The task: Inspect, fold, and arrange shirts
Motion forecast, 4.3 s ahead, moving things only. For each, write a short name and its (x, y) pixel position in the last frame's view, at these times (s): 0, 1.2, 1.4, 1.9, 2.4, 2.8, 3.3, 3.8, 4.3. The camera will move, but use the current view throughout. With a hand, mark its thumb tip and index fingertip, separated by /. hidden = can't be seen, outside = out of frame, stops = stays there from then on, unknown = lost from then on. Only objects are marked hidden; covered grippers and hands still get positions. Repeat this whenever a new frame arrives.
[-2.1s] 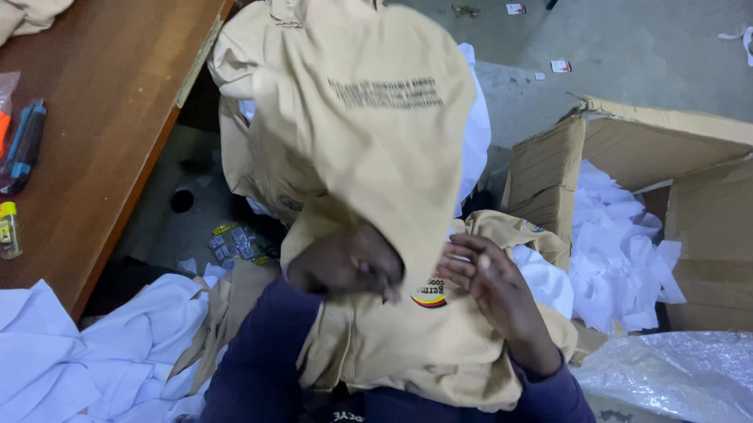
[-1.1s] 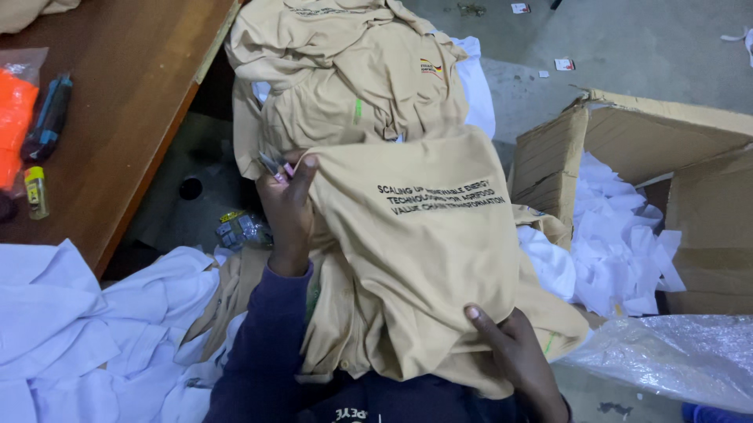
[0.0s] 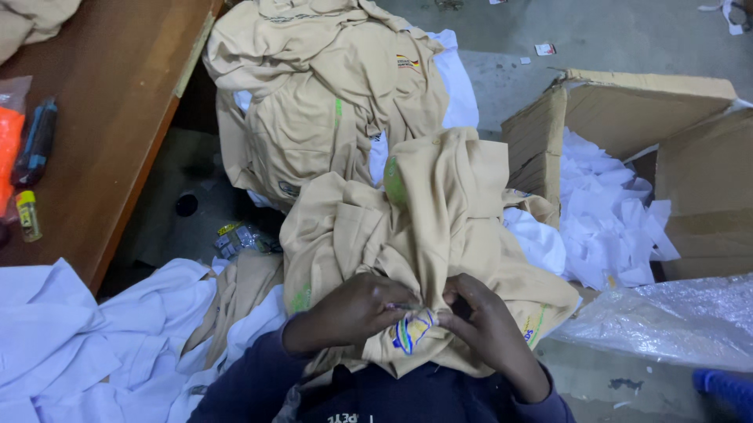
beige polo shirt with embroidered logos: (429, 241) (453, 257) (451, 260) (432, 262) (429, 253) (427, 249) (428, 246) (418, 247) (413, 250)
small pink-handled thread snips: (406, 309) (379, 355) (335, 310) (238, 209) (425, 270) (407, 277) (406, 272) (422, 296) (417, 280)
left hand: (413, 315)/(418, 305) (389, 346)/(408, 357) (392, 345)/(402, 363) (237, 213)/(254, 203) (419, 277)/(434, 247) (417, 284)/(420, 250) (416, 279)/(419, 244) (420, 303)/(437, 276) (418, 287)/(427, 259)
right hand: (435, 316)/(449, 304) (566, 249)/(545, 241) (505, 239)/(513, 247) (404, 360)/(408, 357) (433, 290)/(464, 248) (440, 283)/(437, 277) (457, 285)/(451, 280) (450, 247)/(454, 252) (451, 270)/(454, 286)

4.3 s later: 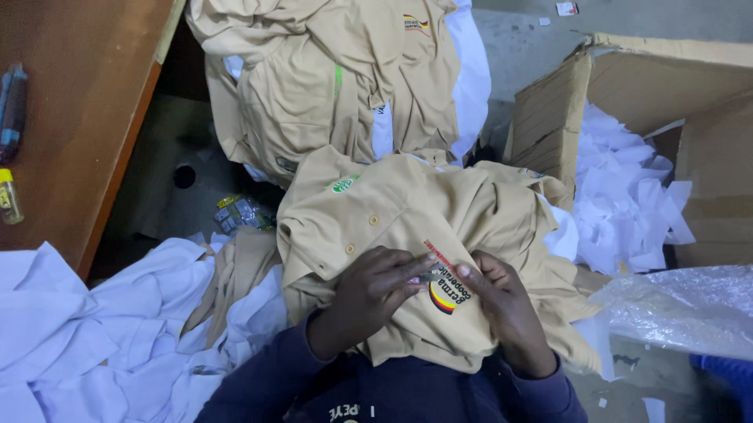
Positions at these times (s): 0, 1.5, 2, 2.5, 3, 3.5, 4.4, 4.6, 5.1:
small pink-handled thread snips: (421, 278) (426, 278) (445, 290) stops
left hand: (422, 285)/(433, 257) (422, 281)/(432, 267) (447, 301)/(447, 278) (453, 306)/(454, 280) (451, 306)/(451, 281) (449, 304)/(451, 279) stops
right hand: (458, 267)/(461, 283) (463, 273)/(488, 292) (472, 267)/(487, 290) stops

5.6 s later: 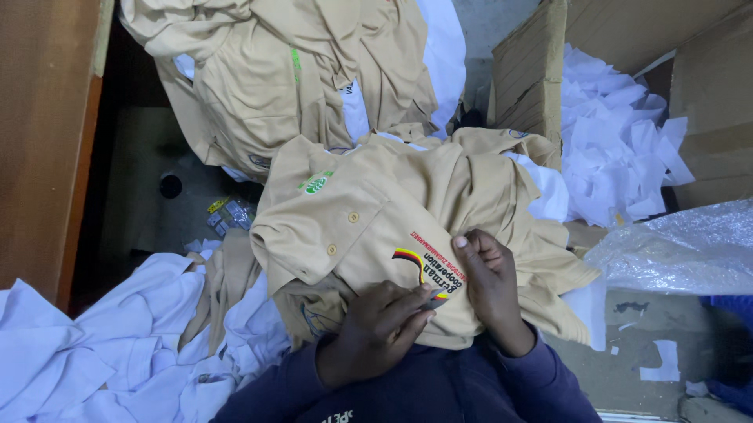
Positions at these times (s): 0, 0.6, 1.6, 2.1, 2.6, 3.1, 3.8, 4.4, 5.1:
small pink-handled thread snips: (428, 304) (432, 310) (432, 304) (436, 301) (439, 300) (435, 309) (406, 298) (418, 297) (417, 295)
left hand: (430, 312)/(433, 286) (430, 320)/(433, 295) (432, 313)/(435, 289) (434, 312)/(438, 290) (433, 314)/(436, 292) (434, 316)/(435, 295) (429, 317)/(411, 258) (422, 309)/(415, 275) (423, 310)/(415, 274)
right hand: (457, 237)/(476, 267) (440, 248)/(459, 260) (442, 244)/(460, 259) (442, 244)/(459, 259) (443, 244)/(460, 261) (445, 246)/(459, 261) (449, 250)/(452, 256) (439, 261)/(459, 269) (440, 261)/(460, 271)

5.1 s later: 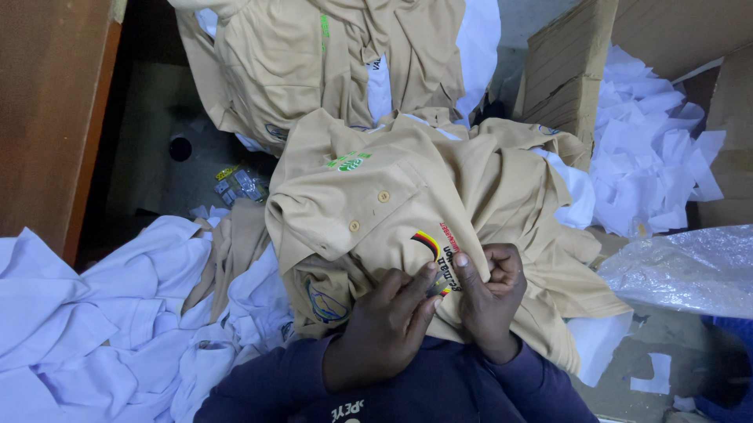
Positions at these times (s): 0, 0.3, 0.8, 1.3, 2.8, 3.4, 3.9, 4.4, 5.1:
left hand: (438, 303)/(434, 265) (434, 301)/(436, 265) (438, 299)/(438, 265) (423, 292)/(439, 265) (438, 292)/(437, 261) stops

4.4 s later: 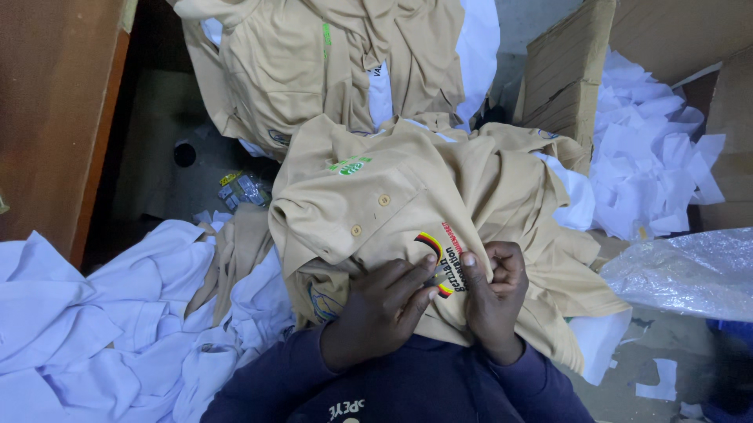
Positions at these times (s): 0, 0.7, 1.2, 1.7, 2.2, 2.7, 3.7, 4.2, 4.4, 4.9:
beige polo shirt with embroidered logos: (428, 227) (429, 226) (427, 228) (429, 234) (438, 257) (406, 213) (401, 194) stops
small pink-handled thread snips: (433, 280) (432, 279) (424, 283) (414, 284) hidden hidden (425, 242) (426, 241) (428, 238) (429, 233)
left hand: (433, 290)/(435, 258) (433, 289)/(434, 259) (434, 298)/(440, 262) (423, 282)/(438, 251) (370, 264)/(396, 252) (298, 216)/(313, 189) (422, 254)/(424, 235) (415, 250)/(426, 227) (422, 254)/(429, 227) (420, 245)/(429, 224)
right hand: (469, 254)/(482, 262) (469, 254)/(482, 264) (474, 253)/(475, 260) (660, 318)/(670, 301) (567, 327)/(550, 309) (464, 258)/(465, 234) (465, 233)/(477, 197) (465, 230)/(480, 195) (458, 233)/(473, 197) (461, 234)/(469, 199)

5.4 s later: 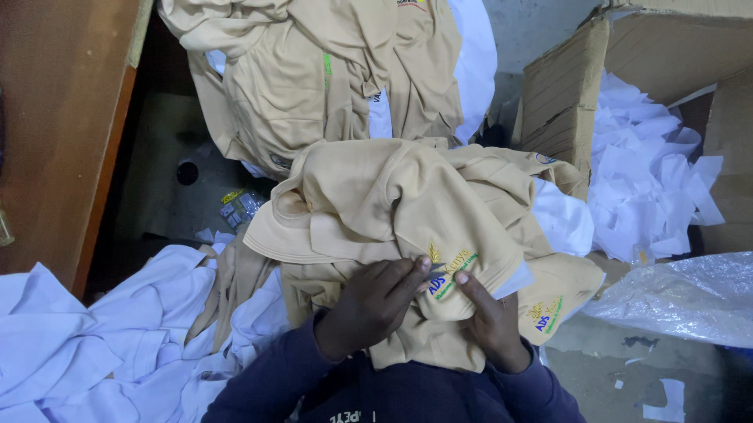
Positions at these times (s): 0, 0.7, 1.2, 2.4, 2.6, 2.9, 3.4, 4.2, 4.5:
left hand: (424, 284)/(430, 262) (413, 277)/(419, 248) (417, 287)/(428, 261) (414, 287)/(428, 260) (421, 282)/(425, 260) (415, 276)/(415, 253) (407, 275)/(419, 255) (418, 275)/(423, 255) (412, 275)/(415, 253)
right hand: (459, 281)/(464, 254) (458, 277)/(468, 244) (470, 288)/(463, 261) (475, 297)/(446, 252) stops

